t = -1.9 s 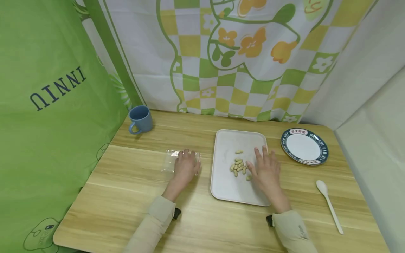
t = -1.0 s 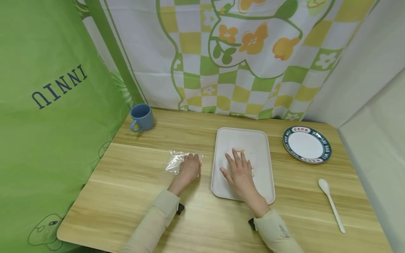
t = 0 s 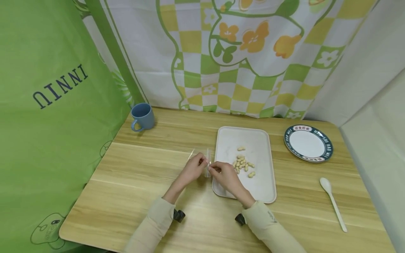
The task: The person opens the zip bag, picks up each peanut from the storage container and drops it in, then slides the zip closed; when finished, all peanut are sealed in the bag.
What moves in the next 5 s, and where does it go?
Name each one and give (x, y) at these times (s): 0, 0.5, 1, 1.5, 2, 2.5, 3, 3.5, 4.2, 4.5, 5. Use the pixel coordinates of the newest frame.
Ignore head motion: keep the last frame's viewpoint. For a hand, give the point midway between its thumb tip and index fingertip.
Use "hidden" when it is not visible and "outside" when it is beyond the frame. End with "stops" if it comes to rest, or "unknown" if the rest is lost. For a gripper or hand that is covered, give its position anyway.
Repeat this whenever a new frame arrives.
clear zip bag: (199, 163) (201, 164) (204, 168) (205, 167) (205, 167) (206, 168) stops
left hand: (210, 161) (215, 163) (215, 163) (214, 165) (215, 165) (213, 167) (208, 168) (219, 162) (221, 161) stops
right hand: (211, 168) (214, 171) (214, 171) (217, 168) (217, 167) (222, 167) (229, 163) (226, 161) stops

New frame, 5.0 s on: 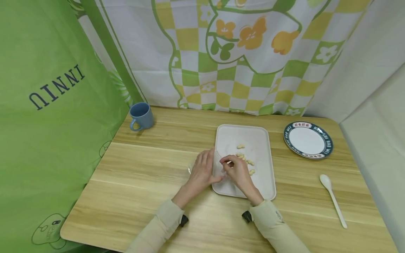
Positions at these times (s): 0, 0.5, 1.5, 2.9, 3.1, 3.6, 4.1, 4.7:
peanut in shell: (240, 147) (240, 147) (240, 147) (240, 147) (240, 147) (241, 146) (233, 143) (219, 151)
left hand: (222, 163) (224, 165) (223, 166) (217, 156) stops
right hand: (225, 163) (222, 165) (218, 166) (242, 144) (244, 145) (245, 144) (238, 142) (223, 150)

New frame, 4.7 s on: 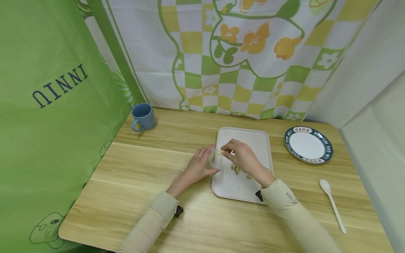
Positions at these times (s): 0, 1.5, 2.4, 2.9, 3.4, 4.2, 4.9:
peanut in shell: (251, 165) (251, 165) (251, 157) (235, 148) (221, 154) hidden hidden
right hand: (225, 152) (250, 159) (255, 156) (238, 147) (225, 153) (223, 154) (253, 170)

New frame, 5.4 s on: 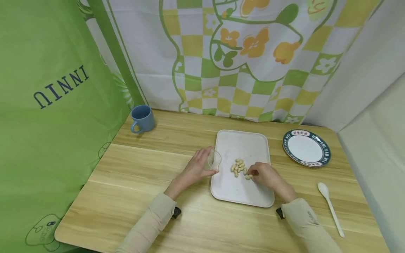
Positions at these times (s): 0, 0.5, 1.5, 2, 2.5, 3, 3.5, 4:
peanut in shell: (249, 176) (247, 166) (220, 159) hidden hidden hidden hidden hidden
right hand: (253, 175) (250, 166) (225, 159) (228, 152) (246, 157) (243, 159) (241, 162) (244, 158)

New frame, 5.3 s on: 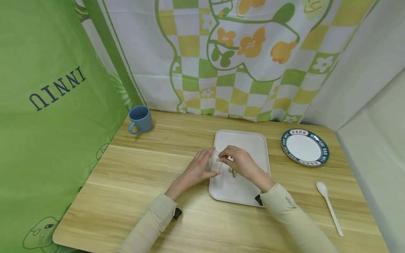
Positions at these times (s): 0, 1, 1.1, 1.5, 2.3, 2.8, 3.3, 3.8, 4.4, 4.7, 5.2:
peanut in shell: (237, 162) (237, 162) (237, 162) (237, 160) (232, 150) (223, 154) (218, 160) hidden hidden hidden hidden
right hand: (222, 158) (241, 159) (241, 160) (239, 160) (235, 150) (226, 152) (222, 158) (238, 154) (245, 162) (243, 162) (241, 159)

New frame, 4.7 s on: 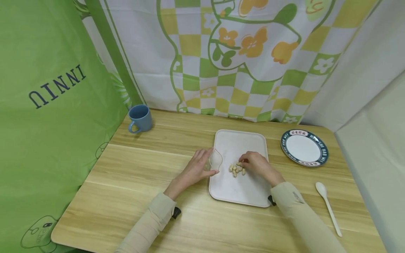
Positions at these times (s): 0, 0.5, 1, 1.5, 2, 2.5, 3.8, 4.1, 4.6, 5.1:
peanut in shell: (239, 164) (238, 160) (228, 152) (221, 158) hidden hidden hidden hidden hidden hidden
peanut in shell: (243, 171) (243, 171) (243, 171) (243, 171) (243, 171) (243, 171) (243, 171) (244, 170) (237, 158) (220, 157)
right hand: (243, 162) (241, 159) (232, 153) (224, 158) (223, 161) (240, 157) (245, 170) (247, 169) (239, 156) (223, 156)

